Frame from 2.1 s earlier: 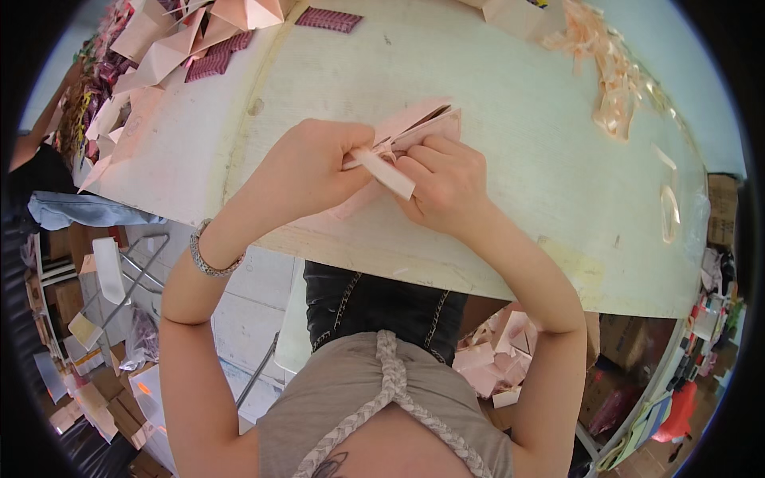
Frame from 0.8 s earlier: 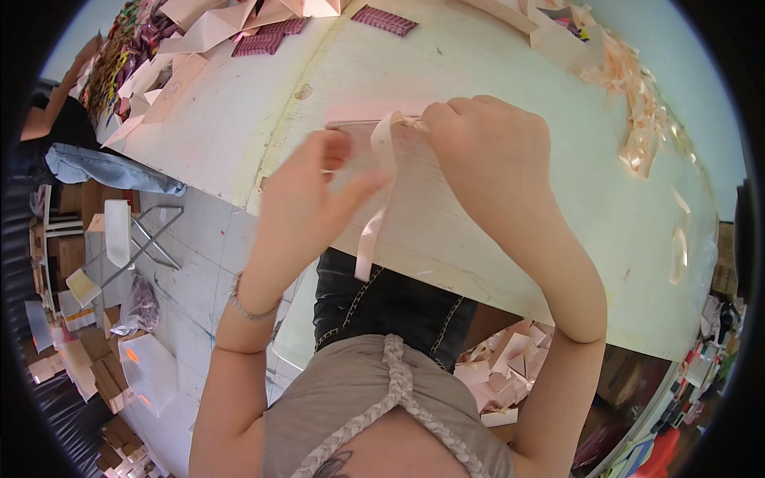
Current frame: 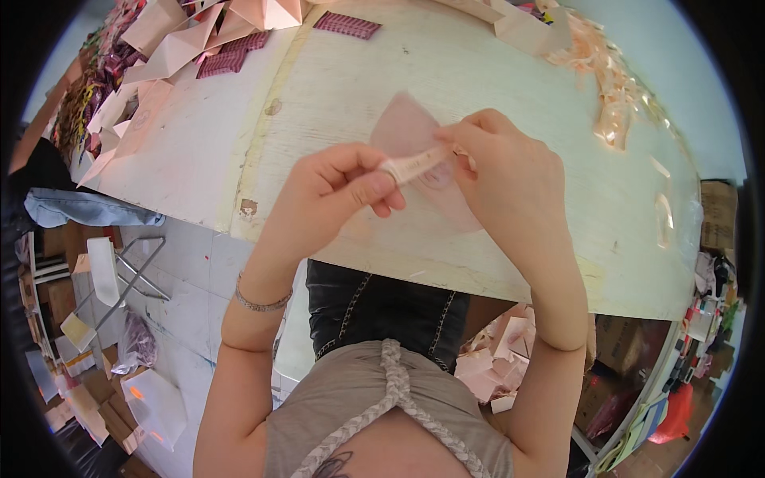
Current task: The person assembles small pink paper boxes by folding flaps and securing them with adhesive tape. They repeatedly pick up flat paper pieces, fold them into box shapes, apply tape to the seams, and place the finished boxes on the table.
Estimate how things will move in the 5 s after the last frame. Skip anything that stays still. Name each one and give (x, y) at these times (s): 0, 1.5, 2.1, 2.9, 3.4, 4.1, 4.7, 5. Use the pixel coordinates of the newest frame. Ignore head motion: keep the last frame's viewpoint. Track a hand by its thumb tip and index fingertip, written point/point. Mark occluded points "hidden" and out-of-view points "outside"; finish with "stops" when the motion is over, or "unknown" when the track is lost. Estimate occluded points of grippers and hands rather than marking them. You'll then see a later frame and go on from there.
pink paper gift box: (421, 161) (488, 188) (473, 183) (475, 175) (470, 177) (462, 181) (455, 177) (473, 194)
peach satin ribbon: (415, 165) (481, 130) (469, 173) (488, 148) (483, 160) (476, 154) (457, 162) (504, 182)
left hand: (388, 179)/(392, 180) (457, 157)/(447, 110) (465, 153)/(466, 97) (468, 151)/(475, 138) (460, 155)/(468, 123) (446, 149)/(453, 143) (403, 155)/(396, 164) (352, 168)/(339, 121)
right hand: (451, 166)/(452, 146) outside (500, 173)/(482, 150) (494, 153)/(500, 143) (483, 152)/(486, 146) (487, 166)/(494, 152) (501, 160)/(508, 166) (517, 219)/(520, 192)

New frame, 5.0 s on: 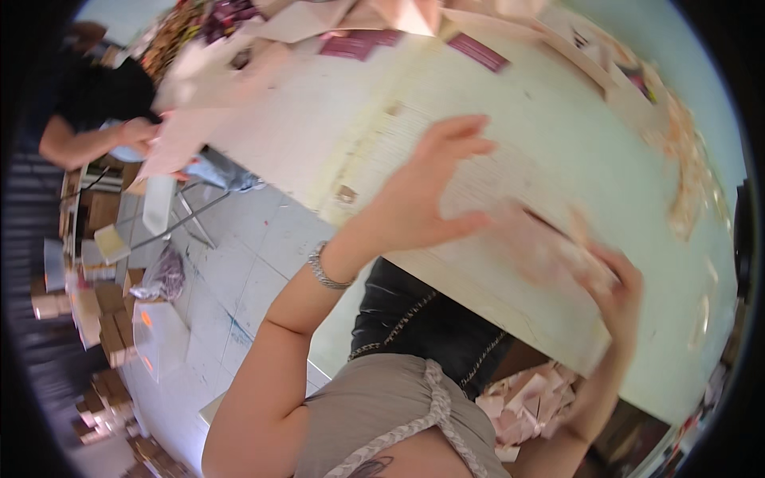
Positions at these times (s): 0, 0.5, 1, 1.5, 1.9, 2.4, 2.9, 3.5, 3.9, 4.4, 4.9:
pink paper gift box: hidden (284, 91) (351, 115) (550, 151) (632, 176) stops
pink paper gift box: hidden (296, 19) (305, 20) (366, 98) (553, 122) stops
pink paper gift box: hidden (236, 59) (236, 59) (236, 59) (236, 59) (342, 87) (438, 72) (446, 82) stops
pink paper gift box: hidden outside outside outside outside outside outside (262, 90) (302, 186) (409, 214) (463, 237)
purple snack packet: hidden hidden hidden hidden hidden hidden hidden (252, 99) (252, 99) (410, 208) (427, 213)
left hand: (464, 194)/(468, 148) (183, 112)/(187, 101) (253, 44)/(265, 20) (369, 172)/(385, 149) (275, 115)/(273, 61) (304, 150)/(311, 129) (285, 6)/(284, 0) (260, 156)/(263, 139) (286, 225)/(279, 191) (381, 237)/(414, 190) (421, 219)/(460, 192)
right hand: (584, 283)/(593, 258) (450, 167)/(411, 100) (437, 153)/(421, 145) (591, 225)/(586, 209) (584, 251)/(574, 209) (370, 160)/(351, 131) (462, 156)/(465, 118) (364, 156)/(327, 109) (387, 212)/(342, 180) (454, 268)/(439, 249) (485, 280)/(486, 276)

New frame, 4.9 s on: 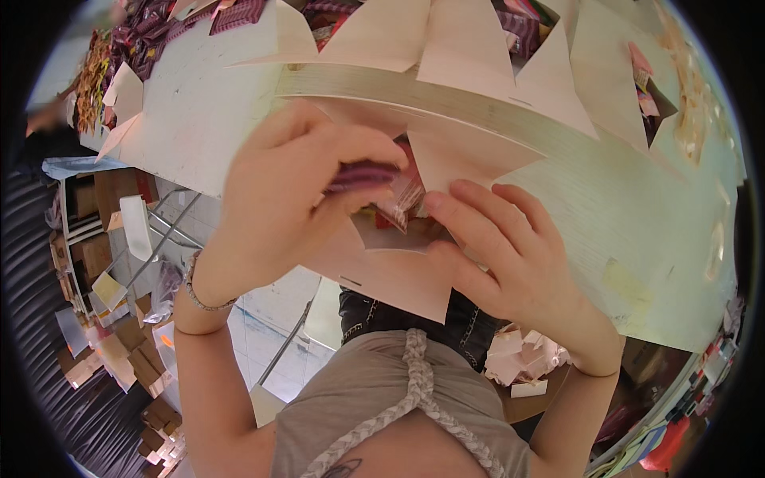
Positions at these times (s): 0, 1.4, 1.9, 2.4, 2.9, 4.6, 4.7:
pink paper gift box: (404, 206) (477, 163) (605, 58) (652, 154) (655, 197) stops
pink paper gift box: (122, 110) (116, 118) (231, 136) outside outside stops
purple snack packet: (361, 178) (483, 156) (588, 50) (630, 133) (602, 145) stops
left hand: (348, 192)/(384, 147) (122, 147)/(118, 137) (241, 213)/(248, 195) (356, 47)/(380, 31) (509, 63)/outside (497, 53)/(503, 3) (515, 65)/(523, 15)
right hand: (452, 249)/(451, 245) (512, 235)/(519, 198) (585, 119)/(599, 90) (608, 203)/(622, 173) (701, 223)/(707, 176) (649, 222)/(675, 181) (634, 222)/(663, 176)

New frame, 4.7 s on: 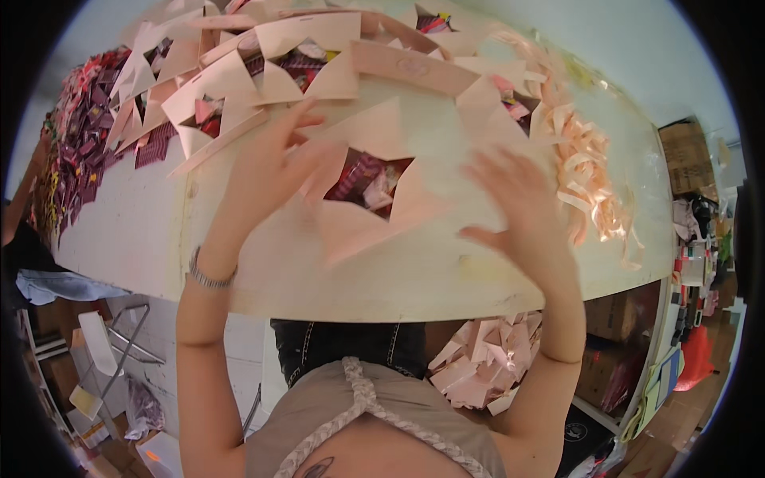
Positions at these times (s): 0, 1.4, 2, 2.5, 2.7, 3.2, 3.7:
pink paper gift box: (368, 183) (390, 190) (379, 182) (355, 212) (370, 206) (371, 203) (367, 226)
peach satin ribbon: hidden hidden hidden (521, 197) (462, 226) stops
left hand: (318, 152)/(319, 111) (339, 193)/(353, 182) (356, 191)/(365, 152) (336, 221)/(333, 187) (347, 229)/(345, 200) (347, 238)/(345, 207) (354, 207)/(348, 215)
right hand: (479, 216)/(482, 166) (388, 213)/(415, 171) (362, 269)/(358, 251) (482, 214)/(481, 212) (384, 226)/(383, 234) (368, 221)/(368, 230) (367, 216)/(367, 218)

